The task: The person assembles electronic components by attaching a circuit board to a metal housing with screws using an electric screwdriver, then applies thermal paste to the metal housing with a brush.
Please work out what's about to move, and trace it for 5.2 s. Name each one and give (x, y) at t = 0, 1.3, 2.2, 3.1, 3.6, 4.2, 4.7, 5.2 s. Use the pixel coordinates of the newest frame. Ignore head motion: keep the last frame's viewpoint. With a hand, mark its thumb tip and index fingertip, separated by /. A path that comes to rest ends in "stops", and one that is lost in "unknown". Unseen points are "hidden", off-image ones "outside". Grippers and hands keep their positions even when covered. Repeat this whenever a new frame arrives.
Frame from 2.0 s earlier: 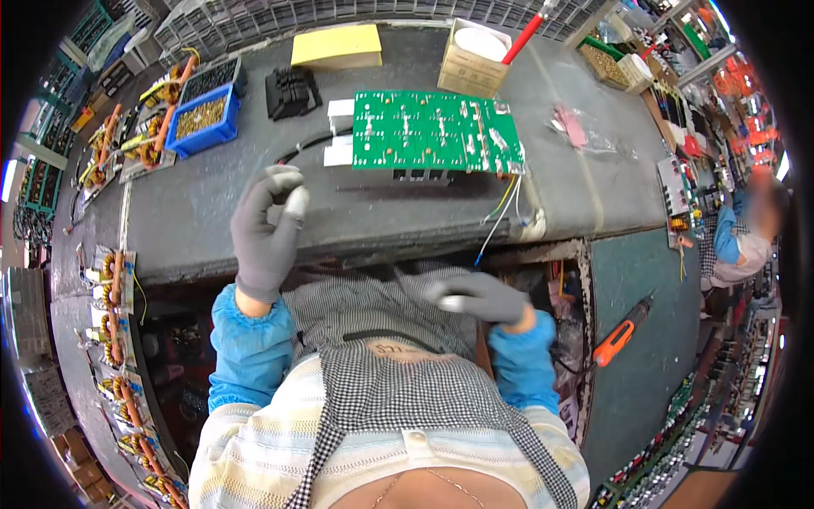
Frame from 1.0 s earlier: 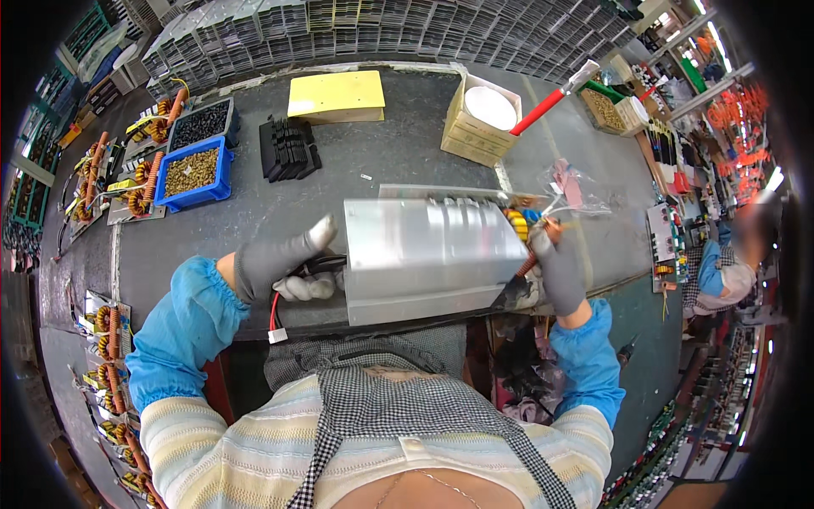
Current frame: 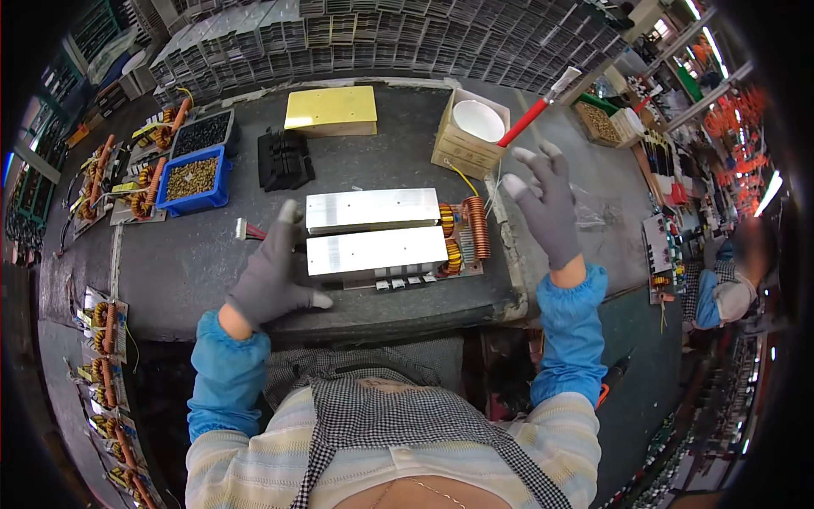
circuit board assembly with aluminium heat sinks: (394, 238) (391, 257) (403, 222) (400, 207) (399, 199) (398, 201) stops
red-handled brush: (534, 112) (532, 129) (559, 146) (420, 120) (460, 119) (446, 137) (531, 134) (528, 140)
left hand: (327, 305)/(283, 198) (314, 290)/(317, 233) (344, 280)/(339, 238) unknown
right hand: (511, 178)/(520, 156) (505, 124)/(505, 120) (539, 148)/(541, 122) (364, 151)/(369, 135) (416, 132)/(420, 125) (387, 159)/(391, 144) (501, 135)/(498, 123) (488, 142)/(485, 138)

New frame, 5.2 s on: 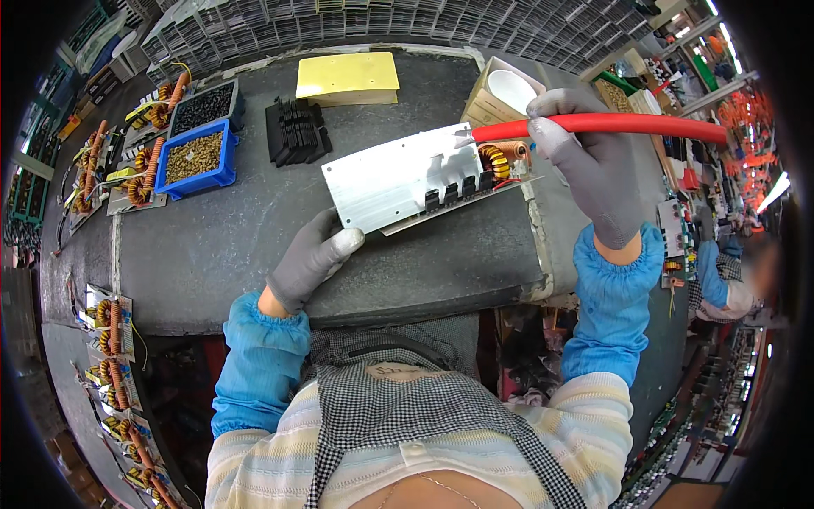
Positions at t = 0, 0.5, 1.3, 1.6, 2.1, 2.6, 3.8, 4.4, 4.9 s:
circuit board assembly with aluminium heat sinks: (422, 181) (421, 178) (422, 181) (423, 181) (428, 196) (424, 221) (445, 241) stops
red-handled brush: (582, 123) (605, 127) (613, 139) (593, 133) (646, 125) (532, 115) (497, 137) (517, 139) (500, 136)
left hand: (359, 233)/(349, 218) (360, 234)/(349, 219) (360, 238)/(346, 221) (360, 238)/(348, 219) (368, 263)/(352, 204) (356, 288)/(337, 198) (354, 256)/(341, 184) (348, 253)/(343, 186) (344, 252)/(343, 191)
right hand: (541, 121)/(535, 116) (567, 120)/(559, 117) (575, 133)/(567, 125) (549, 131)/(546, 122) (609, 112)/(611, 98) (521, 111)/(519, 101) (498, 107)/(482, 111) (515, 106)/(503, 115) (482, 122)/(472, 127)

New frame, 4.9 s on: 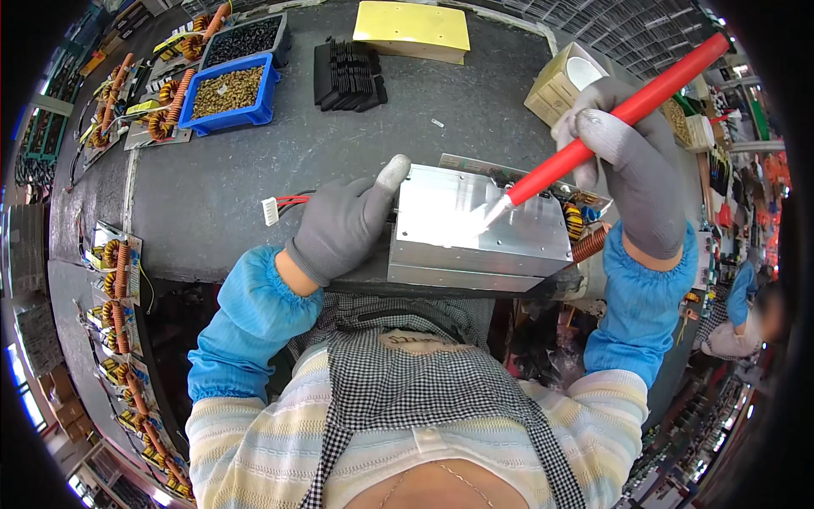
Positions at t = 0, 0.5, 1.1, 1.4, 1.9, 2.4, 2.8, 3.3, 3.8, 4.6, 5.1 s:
circuit board assembly with aluminium heat sinks: (492, 225) (495, 228) (488, 227) (486, 222) (481, 226) (479, 227) (479, 226) (478, 224) (473, 201) (468, 184) (465, 181)
red-handled brush: (598, 137) (730, 135) (593, 94) (702, 138) (656, 169) (663, 180) (650, 169) (665, 171) (756, 181) (647, 78) (647, 78)
left hand: (384, 214)/(398, 150) (382, 212)/(390, 151) (381, 218)/(386, 151) (385, 219)/(387, 146) (388, 216)/(387, 146) (390, 218)/(385, 148) (392, 218)/(386, 147) (388, 217)/(383, 145) (386, 221)/(387, 135) (389, 233)/(387, 150) (387, 229)/(388, 164)
right hand: (584, 117)/(566, 117) (719, 115)/(709, 104) (589, 95)/(596, 91) (678, 118)/(675, 107) (662, 140)/(636, 142) (671, 146)/(653, 158) (654, 145)/(632, 142) (671, 145)/(647, 145) (748, 163)/(742, 134) (654, 133)/(647, 124) (629, 199)/(634, 188)

